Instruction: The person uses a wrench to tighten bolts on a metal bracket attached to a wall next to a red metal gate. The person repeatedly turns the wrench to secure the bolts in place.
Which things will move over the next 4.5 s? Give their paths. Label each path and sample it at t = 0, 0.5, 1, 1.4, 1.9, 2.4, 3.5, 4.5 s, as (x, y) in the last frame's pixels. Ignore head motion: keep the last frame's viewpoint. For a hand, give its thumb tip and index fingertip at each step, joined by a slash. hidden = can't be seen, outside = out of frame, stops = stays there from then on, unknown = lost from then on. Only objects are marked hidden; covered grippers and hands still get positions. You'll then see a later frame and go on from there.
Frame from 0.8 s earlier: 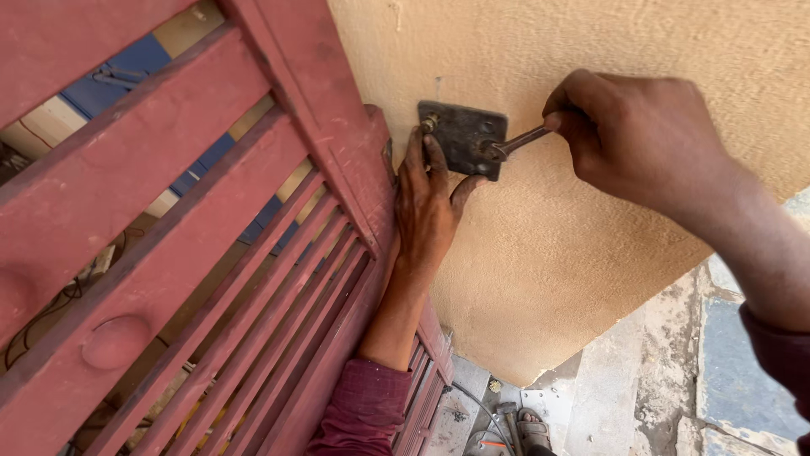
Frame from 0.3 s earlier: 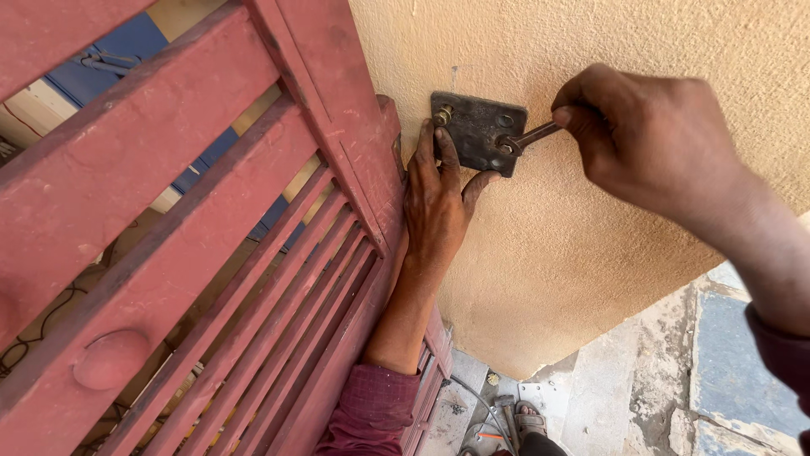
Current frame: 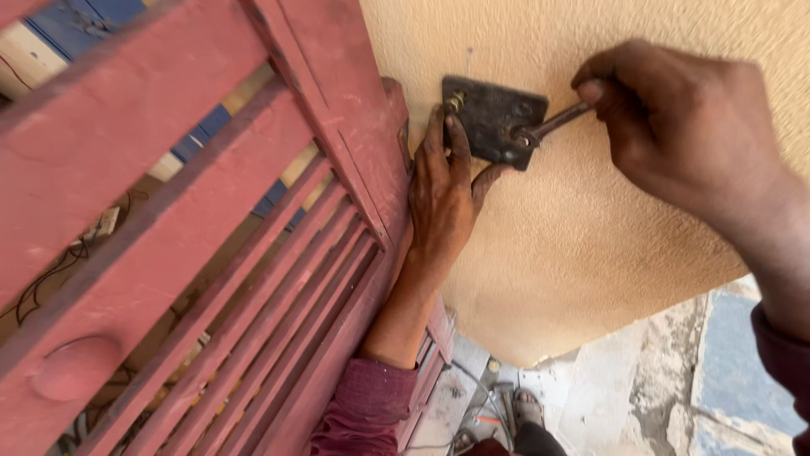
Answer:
steel wrench: (576, 110) (567, 129) (557, 183) (522, 189) (544, 225) (632, 119) (588, 116) (622, 234)
left hand: (507, 170)/(453, 115) (507, 171)/(455, 116) (505, 169)/(451, 112) (487, 165)/(449, 115) (511, 168)/(448, 111) (537, 163)/(457, 110) (538, 158)/(457, 107) (542, 171)/(460, 100)
right hand: (586, 96)/(594, 92) (563, 121)/(575, 117) (586, 206)/(584, 216) (515, 205)/(509, 212) (569, 242)/(563, 232) (662, 104)/(674, 102) (615, 114)/(628, 111) (545, 247)/(541, 237)

